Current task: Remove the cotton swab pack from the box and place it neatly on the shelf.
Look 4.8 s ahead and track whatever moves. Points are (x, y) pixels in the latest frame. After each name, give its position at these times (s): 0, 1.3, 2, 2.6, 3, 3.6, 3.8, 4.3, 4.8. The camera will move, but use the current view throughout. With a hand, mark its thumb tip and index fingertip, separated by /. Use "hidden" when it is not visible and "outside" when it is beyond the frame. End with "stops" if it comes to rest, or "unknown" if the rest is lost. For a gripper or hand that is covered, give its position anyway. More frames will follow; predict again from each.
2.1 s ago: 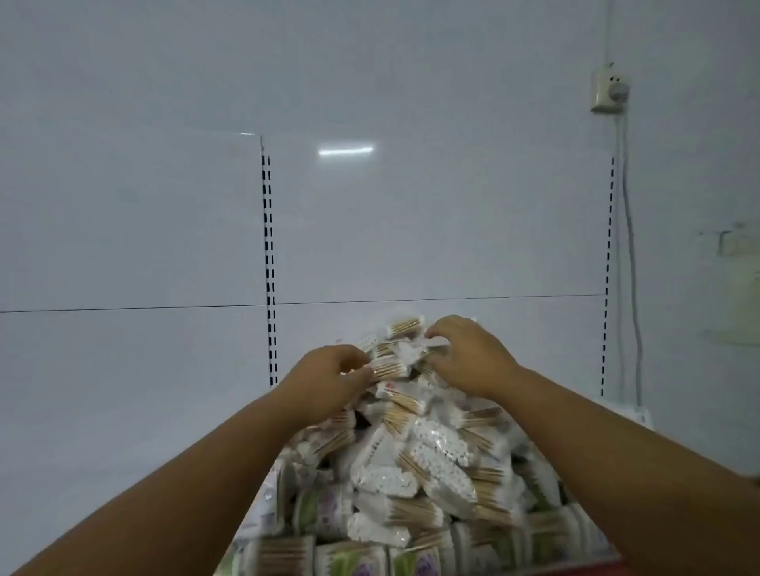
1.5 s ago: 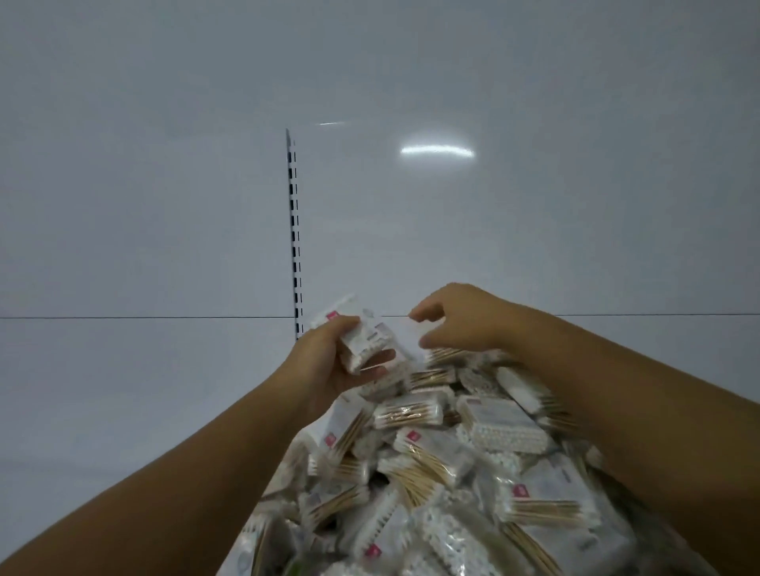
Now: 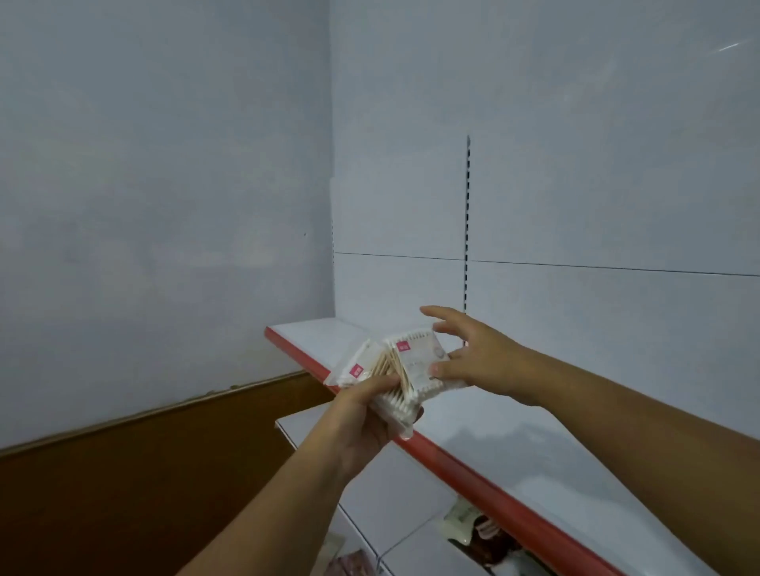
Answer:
white cotton swab pack with pink logo: (422, 360) (323, 320) (326, 306) (303, 287) (303, 287) hidden hidden hidden hidden
white cotton swab pack with pink logo: (359, 369) (255, 307) (275, 297) (315, 298) (324, 307) (330, 307) (337, 306) (341, 313) (343, 314)
white cotton swab pack with pink logo: (395, 401) (268, 318) (284, 307) (316, 305) (336, 314) (344, 319) (348, 318) (353, 321) (355, 319)
left hand: (405, 387)/(405, 367) (265, 315)/(274, 316) (280, 304)/(289, 304) (309, 306)/(324, 302) (323, 306)/(326, 302) (330, 306)/(328, 299) (338, 304)/(337, 298) (336, 319)/(337, 309) (335, 317)/(340, 310)
right hand: (425, 373)/(411, 316) (331, 325)/(336, 315) (334, 313)/(340, 308) (312, 298)/(319, 307) (334, 318)/(338, 312) (343, 321)/(348, 314) (347, 319)/(354, 311) (353, 323)/(358, 317) (353, 321)/(359, 321)

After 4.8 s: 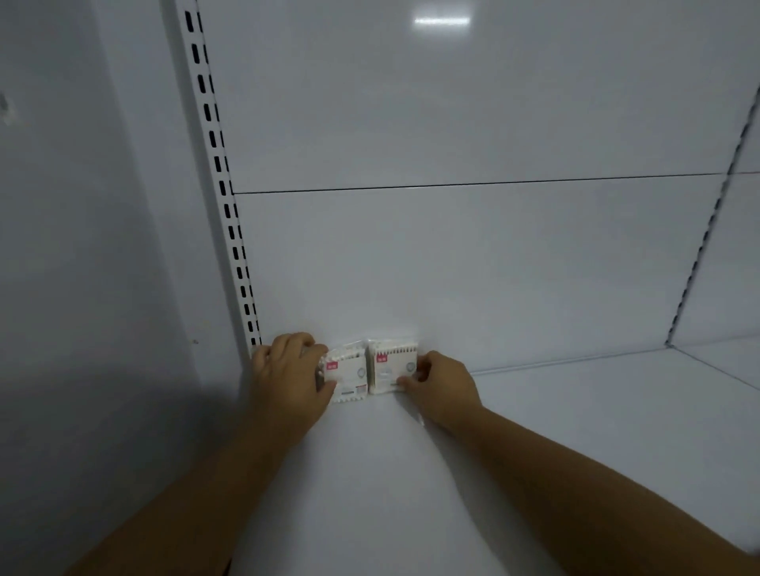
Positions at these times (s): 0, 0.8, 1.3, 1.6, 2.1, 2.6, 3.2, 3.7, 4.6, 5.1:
left hand: (329, 395)/(319, 368) outside outside outside outside outside outside outside outside outside
right hand: (399, 375)/(411, 367) outside outside outside outside outside outside outside outside outside

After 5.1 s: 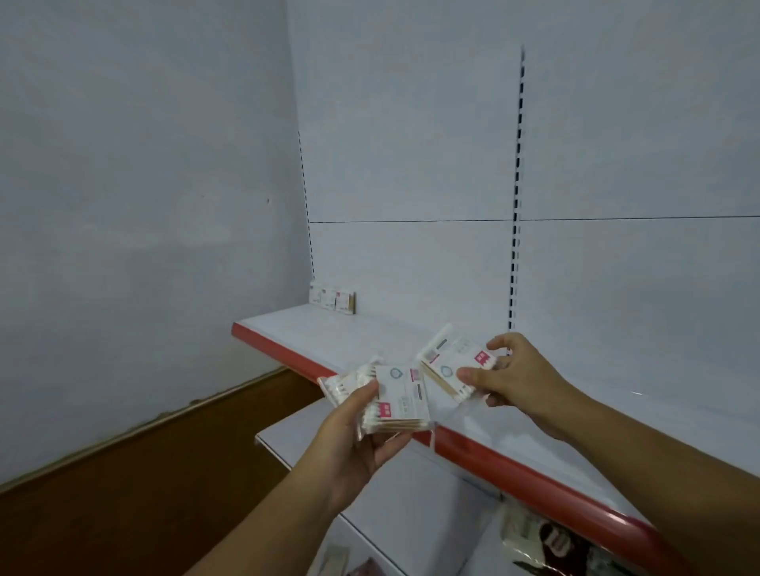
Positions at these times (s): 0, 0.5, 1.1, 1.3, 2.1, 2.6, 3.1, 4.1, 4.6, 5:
white cotton swab pack with pink logo: (456, 362) (340, 312) (310, 300) (311, 295) (304, 295) (299, 294) (299, 294) hidden hidden hidden
white cotton swab pack with pink logo: (398, 400) (271, 307) (212, 274) (224, 270) (265, 265) (324, 288) (324, 292) hidden hidden hidden
white cotton swab pack with pink logo: (347, 386) (256, 327) (223, 296) (232, 289) (273, 271) (300, 277) (302, 281) hidden hidden hidden
left hand: (386, 392)/(395, 392) (279, 328)/(289, 330) (239, 296)/(250, 297) (247, 290)/(258, 292) (286, 273)/(298, 283) (312, 284)/(315, 284) (327, 291)/(334, 279) (422, 288)/(456, 278) (712, 414)/outside outside
right hand: (456, 373)/(480, 349) (341, 315)/(348, 288) (310, 296)/(316, 287) (310, 290)/(314, 279) (294, 286)/(299, 275) (342, 308)/(351, 305) (340, 307)/(349, 305) (423, 344)/(455, 300) outside unknown

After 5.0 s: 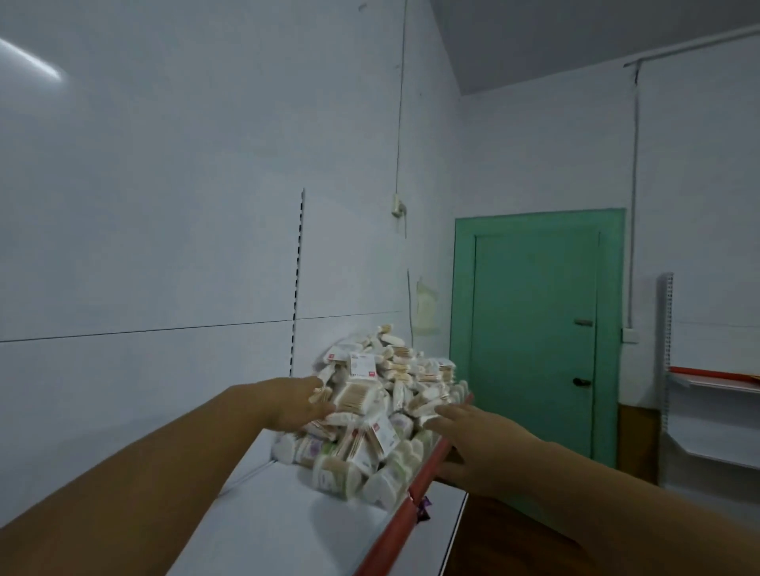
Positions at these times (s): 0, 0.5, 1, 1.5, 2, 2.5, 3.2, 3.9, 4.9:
white cotton swab pack with pink logo: (363, 366) (371, 363) (350, 344) (289, 362) (299, 392) (346, 454) (338, 399) (193, 480) hidden
white cotton swab pack with pink logo: hidden hidden (343, 370) (332, 368) (356, 335) (410, 401) (375, 372) (246, 429) hidden
white cotton swab pack with pink logo: (355, 397) (355, 397) (355, 397) (355, 397) (355, 397) (355, 397) (360, 400) (311, 357) hidden
left hand: (337, 405)/(322, 388) (344, 375)/(343, 369) (344, 340)/(336, 337) (308, 363)/(300, 357) (322, 378)/(310, 380) (402, 427)/(367, 437) (363, 386)/(353, 390) (236, 448)/(207, 459) unknown
right hand: (430, 463)/(416, 414) (384, 372)/(375, 352) (351, 335)/(356, 323) (321, 374)/(306, 362) (346, 319)/(341, 324) (382, 371)/(379, 374) (377, 393)/(354, 383) (306, 324)/(291, 347) unknown

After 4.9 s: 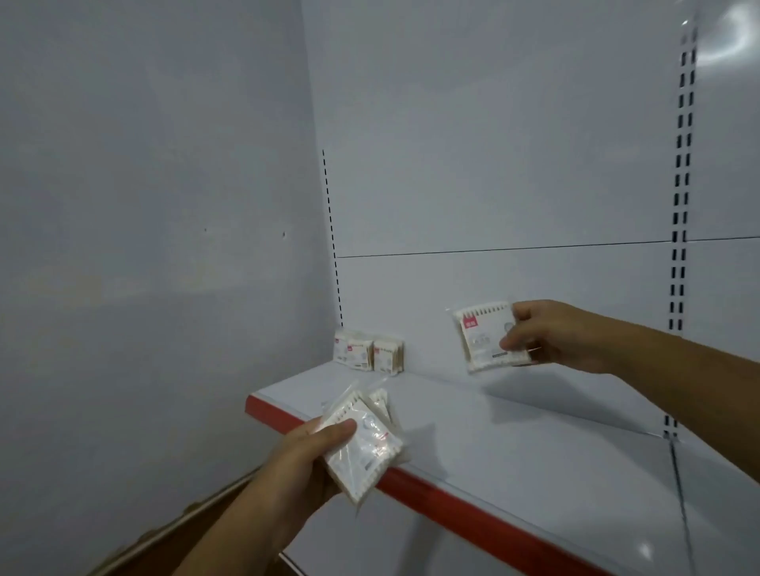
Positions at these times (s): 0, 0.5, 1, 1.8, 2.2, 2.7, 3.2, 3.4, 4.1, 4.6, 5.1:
white cotton swab pack with pink logo: (361, 447) (251, 373) (275, 348) (304, 345) (306, 351) (311, 341) (367, 357) (365, 355) (360, 354) hidden hidden
white cotton swab pack with pink logo: (380, 404) (273, 352) (291, 334) (340, 338) (345, 350) (344, 354) (344, 354) (344, 354) (344, 354) hidden hidden
white cotton swab pack with pink logo: (490, 336) (371, 347) (327, 343) (294, 319) (294, 319) (294, 319) hidden hidden hidden hidden hidden
left hand: (356, 438)/(372, 425) (247, 364)/(263, 366) (273, 342)/(286, 345) (314, 349)/(324, 348) (313, 355)/(324, 350) (310, 345)/(322, 340) (342, 354)/(347, 338) (345, 359)/(353, 340) (378, 324)/(391, 308) outside unknown
right hand: (502, 350)/(488, 338) (375, 359)/(381, 336) (331, 350)/(337, 333) (359, 335)/(353, 329) (360, 347)/(359, 341) (332, 355)/(330, 336) (382, 367)/(393, 342) (380, 362)/(390, 341) (478, 382)/(491, 351) outside unknown

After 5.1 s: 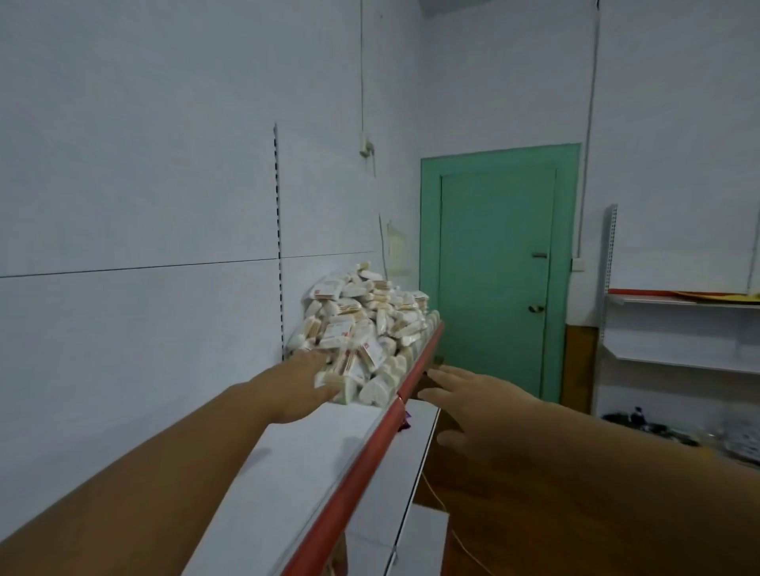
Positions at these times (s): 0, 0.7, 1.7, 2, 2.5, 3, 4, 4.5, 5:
white cotton swab pack with pink logo: hidden hidden (397, 313) (397, 318) (398, 298) (360, 294) hidden hidden hidden
white cotton swab pack with pink logo: hidden hidden (413, 326) (413, 326) (410, 327) (407, 296) outside hidden hidden
left hand: (342, 384)/(332, 354) (362, 315)/(361, 303) (389, 310)/(393, 318) (413, 325)/(401, 311) (390, 293)/(390, 299) (351, 291)/(353, 297) unknown
right hand: (427, 431)/(405, 383) (426, 334)/(416, 312) (405, 312)/(398, 311) (411, 310)/(401, 301) (415, 329)/(407, 320) (409, 286)/(409, 298) outside unknown

